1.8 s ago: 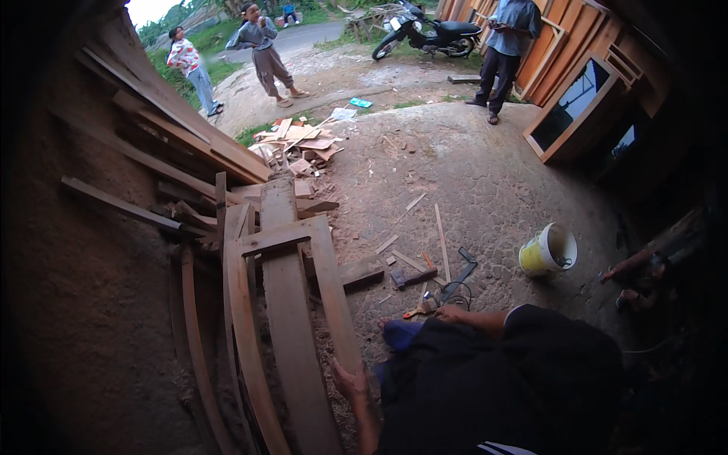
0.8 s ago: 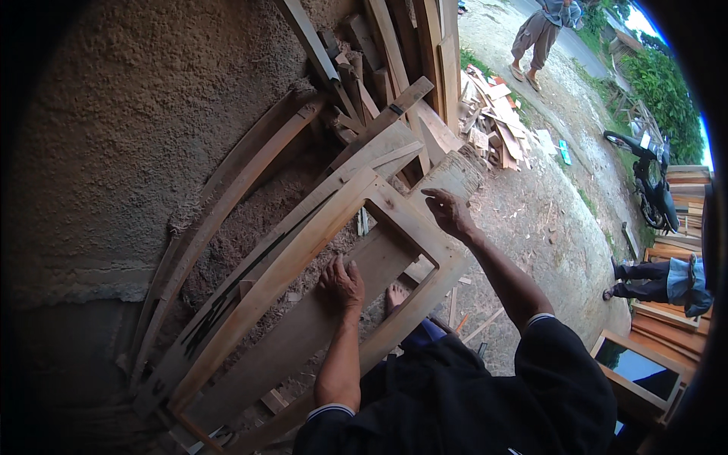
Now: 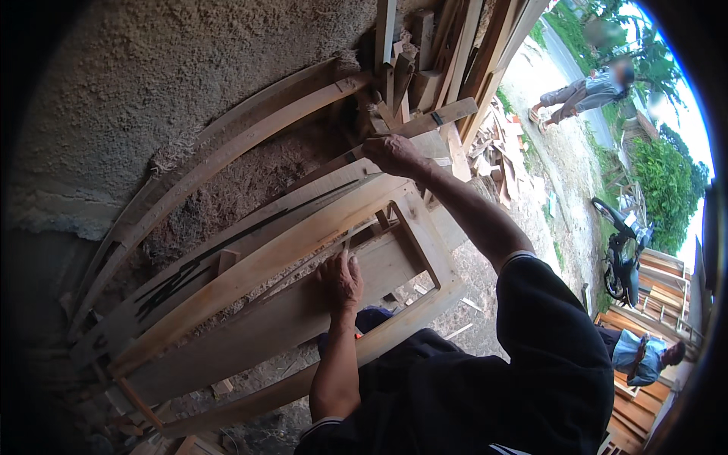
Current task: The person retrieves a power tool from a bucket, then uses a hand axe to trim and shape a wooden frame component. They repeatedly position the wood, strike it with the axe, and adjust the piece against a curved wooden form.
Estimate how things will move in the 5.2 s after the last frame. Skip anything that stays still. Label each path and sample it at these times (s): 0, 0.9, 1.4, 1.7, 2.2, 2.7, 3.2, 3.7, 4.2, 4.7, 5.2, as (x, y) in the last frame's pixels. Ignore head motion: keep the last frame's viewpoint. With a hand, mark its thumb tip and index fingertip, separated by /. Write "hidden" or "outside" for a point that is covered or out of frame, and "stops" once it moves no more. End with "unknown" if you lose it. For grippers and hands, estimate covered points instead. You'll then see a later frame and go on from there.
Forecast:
short pale wood strip: hidden (397, 149) (418, 144) stops
thin pale blue-tipped saw blade: hidden hidden hidden hidden hidden hidden hidden hidden hidden (372, 148) (299, 254)
left hand: (354, 259)/(345, 251) (352, 263)/(341, 257) (354, 264)/(343, 257) (355, 265)/(344, 257) (355, 265)/(343, 257) (355, 265)/(343, 257) (355, 265)/(343, 257) (356, 265)/(344, 257) (359, 265)/(345, 256) (361, 263)/(347, 255) (312, 280)/(298, 260)
right hand: (369, 159)/(368, 157) (416, 151)/(414, 145) (392, 176)/(369, 166) (393, 173)/(379, 168) (397, 171)/(386, 166) (396, 172)/(388, 166) (398, 169)/(393, 165) (410, 174)/(396, 165) (408, 171)/(402, 167) (399, 150)/(397, 149) (318, 258)/(317, 255)

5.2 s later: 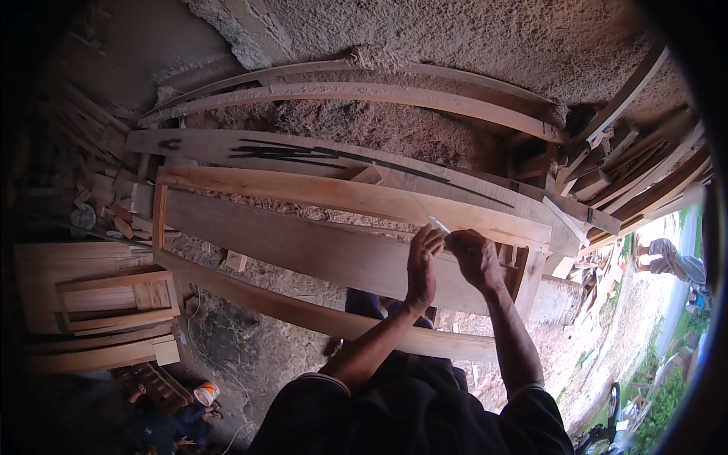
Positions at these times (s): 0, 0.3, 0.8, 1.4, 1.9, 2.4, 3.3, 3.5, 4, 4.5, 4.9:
thin pale blue-tipped saw blade: (439, 224) (397, 242) (330, 269) (290, 264) (271, 261) (266, 258) hidden hidden hidden hidden hidden
bunch of thin black saw blades: (284, 154) (284, 154) (284, 154) (284, 154) (284, 154) (286, 156) (244, 162) (243, 180) (248, 197) (251, 203) (263, 210)
left hand: (434, 252)/(429, 227) (356, 224)/(362, 211) (295, 227)/(307, 221) (253, 232)/(267, 226) (236, 229)/(249, 223) (234, 226)/(245, 220) (212, 178)/(228, 169) (215, 175)/(232, 163) (259, 195)/(254, 195) (245, 191)/(255, 190) (235, 200)/(244, 198)
right hand: (451, 240)/(451, 237) (371, 253)/(369, 240) (396, 165)/(396, 159) (293, 161)/(289, 147) (290, 168)/(289, 152) (293, 165)/(286, 153) (238, 171)/(240, 161) (229, 183)/(233, 172) (234, 197)/(242, 196) (254, 194)/(251, 183) (308, 164)/(306, 159)

